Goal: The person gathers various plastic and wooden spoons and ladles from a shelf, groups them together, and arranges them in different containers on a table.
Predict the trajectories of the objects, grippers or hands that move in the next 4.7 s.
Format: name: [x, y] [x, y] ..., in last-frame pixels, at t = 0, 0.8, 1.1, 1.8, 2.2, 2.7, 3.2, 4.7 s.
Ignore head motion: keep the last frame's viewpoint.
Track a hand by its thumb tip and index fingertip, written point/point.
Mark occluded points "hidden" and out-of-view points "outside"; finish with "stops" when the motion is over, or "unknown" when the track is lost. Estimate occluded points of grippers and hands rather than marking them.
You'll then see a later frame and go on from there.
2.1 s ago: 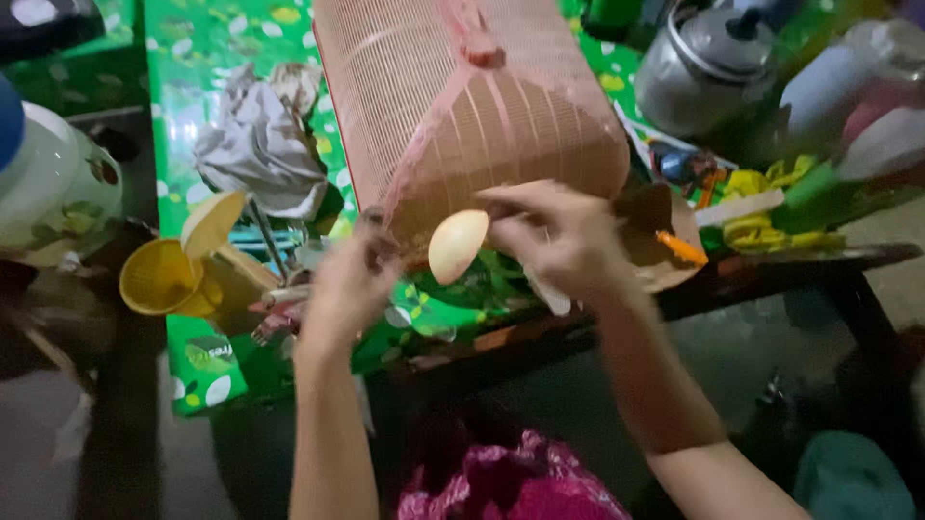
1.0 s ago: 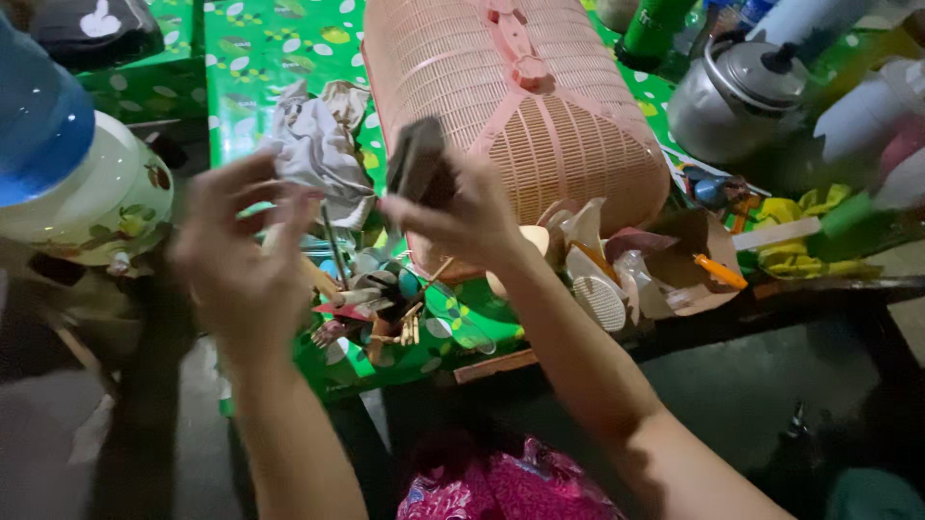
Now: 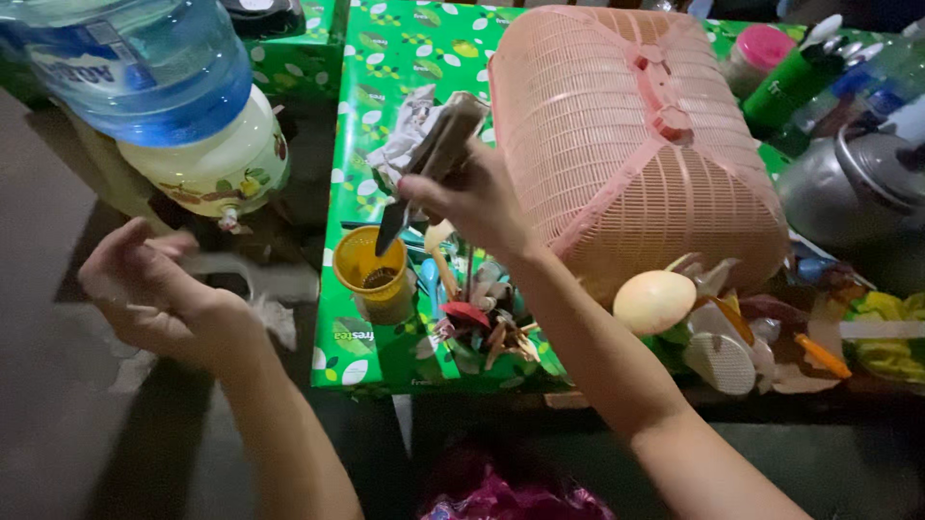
bunch of dark-handled knives: [431, 166] [398, 236] [392, 230] [558, 150] [409, 203] [343, 264] [380, 305] [380, 305]
yellow plastic utensil cup: [374, 270] [364, 282] [363, 284] [365, 292] stops
clear plastic spoon: [228, 274] [333, 384] [348, 381] [363, 354] [378, 364] [364, 391] [385, 386] [359, 363]
left hand: [142, 252]/[145, 235] [339, 288]/[326, 272] [334, 290]/[324, 283] [288, 274]/[282, 266] [316, 266]/[306, 251] [331, 284]/[311, 260] [307, 285]/[309, 279] [363, 347]/[312, 378]
right hand: [408, 182]/[417, 170] [385, 259]/[369, 238] [389, 245]/[378, 220] [559, 134]/[562, 137] [394, 213]/[399, 207] [347, 241]/[345, 212] [381, 238]/[371, 192] [666, 169]/[665, 157]

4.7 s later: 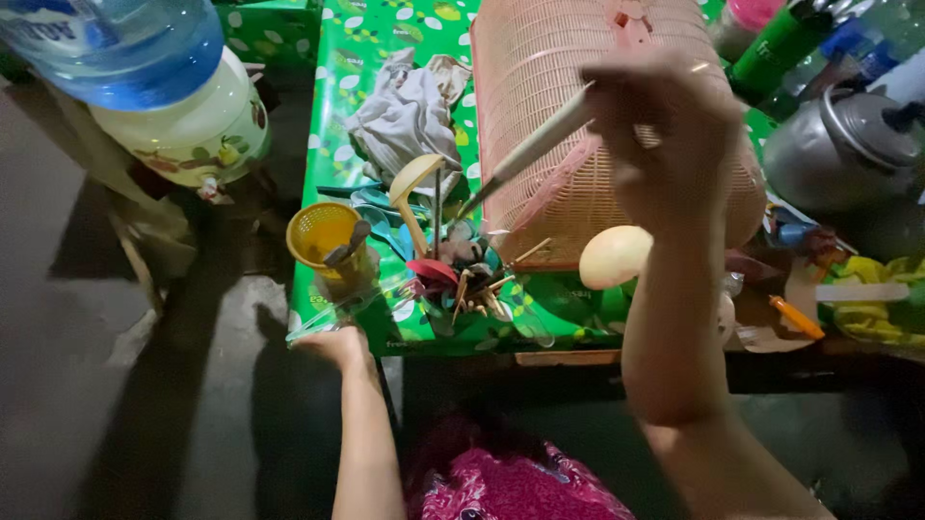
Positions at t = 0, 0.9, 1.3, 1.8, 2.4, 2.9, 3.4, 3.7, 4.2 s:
cream ladle with teal handle tip: [408, 209] [404, 211] [415, 175] [431, 174] [449, 151] [444, 140] [574, 56] [834, 191] [752, 241]
white-handled knife: [528, 152] [290, 217] stops
left hand: [343, 310]/[292, 340] [345, 313]/[310, 322] [350, 308]/[292, 319] [379, 291]/[359, 291] [449, 271]/[432, 253] [447, 232]/[420, 206] [453, 234]/[426, 180] [609, 238]/[598, 185] [675, 301]/[685, 285]
right hand: [594, 88]/[592, 74] [424, 181]/[401, 170] [418, 133]/[417, 131] [444, 150]/[432, 127] [460, 112]/[449, 101] [431, 96]/[423, 99] [751, 11]/[754, 10] outside [761, 223]/[747, 219]

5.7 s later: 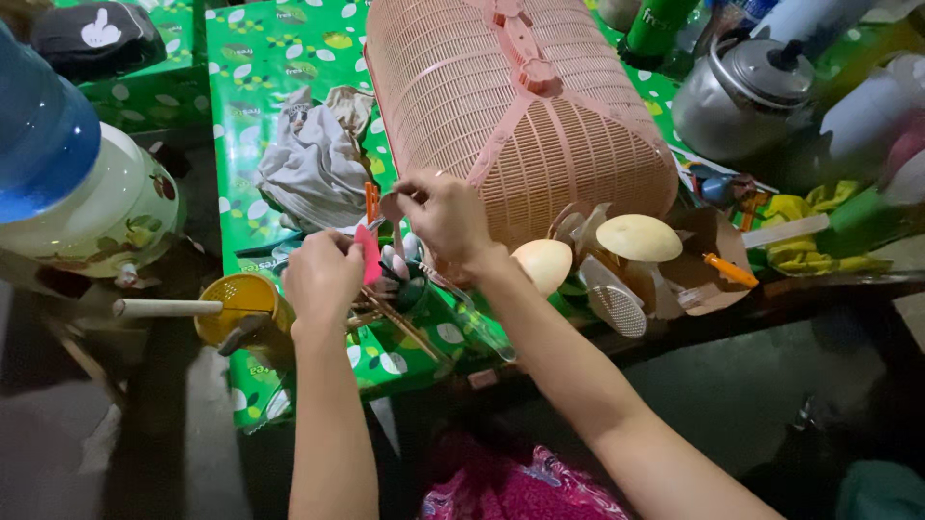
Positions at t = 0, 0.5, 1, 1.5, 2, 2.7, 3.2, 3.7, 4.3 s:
pink plastic rice paddle: [367, 254] [302, 208] [285, 231] [650, 236] [857, 253] [645, 269] stops
clear plastic utensil: [486, 331] [486, 331] [486, 331] [486, 331] [486, 331] [486, 331] [486, 331] [496, 316] [292, 413]
left hand: [358, 245]/[347, 245] [260, 200]/[257, 201] [231, 239]/[227, 238] [657, 269]/[657, 253] [672, 334]/[658, 266] [618, 323]/[613, 277] [496, 341]/[492, 338] [381, 384]/[370, 392] [264, 399]/[252, 415]
right hand: [397, 198]/[395, 187] [412, 182]/[420, 181] [394, 245]/[396, 238] [621, 315]/[662, 180] [869, 266]/[879, 276] [654, 276]/[668, 265] [484, 336]/[496, 312] [524, 339]/[523, 338] [355, 411]/[364, 393]

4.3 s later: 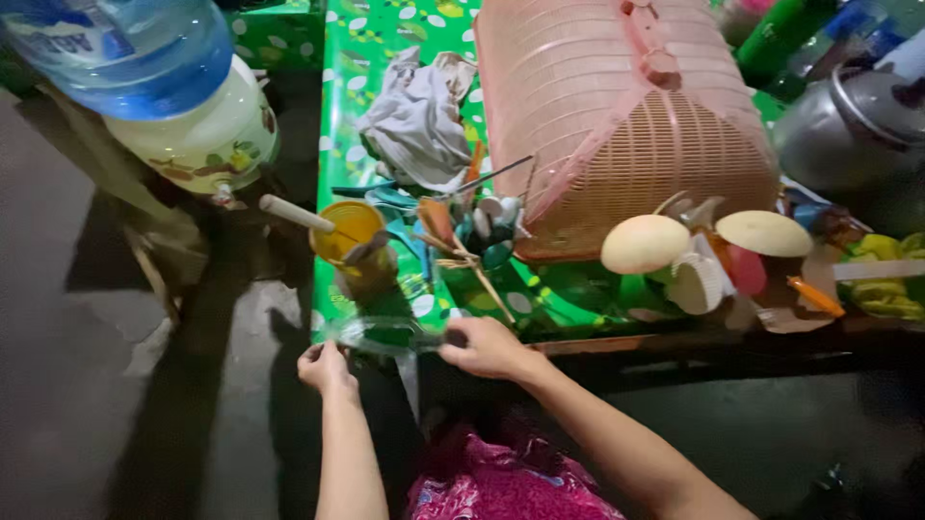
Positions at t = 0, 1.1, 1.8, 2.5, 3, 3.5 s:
clear plastic spoon: [344, 332] [324, 340] [580, 314] hidden hidden hidden
clear plastic utensil: [393, 338] [329, 344] [583, 317] hidden hidden hidden
wooden chopstick: [484, 282] [484, 282] [484, 282] [489, 280] [476, 254] [496, 254]
left hand: [334, 333]/[320, 345] [212, 302]/[249, 316] [412, 297]/[408, 290] [489, 287]/[478, 279] [494, 289]/[505, 292] [509, 311]/[520, 303]
right hand: [441, 352]/[448, 339] [369, 371]/[387, 340] [613, 356]/[612, 353] [529, 262]/[532, 247] [494, 274]/[498, 257] [497, 240]/[485, 237]

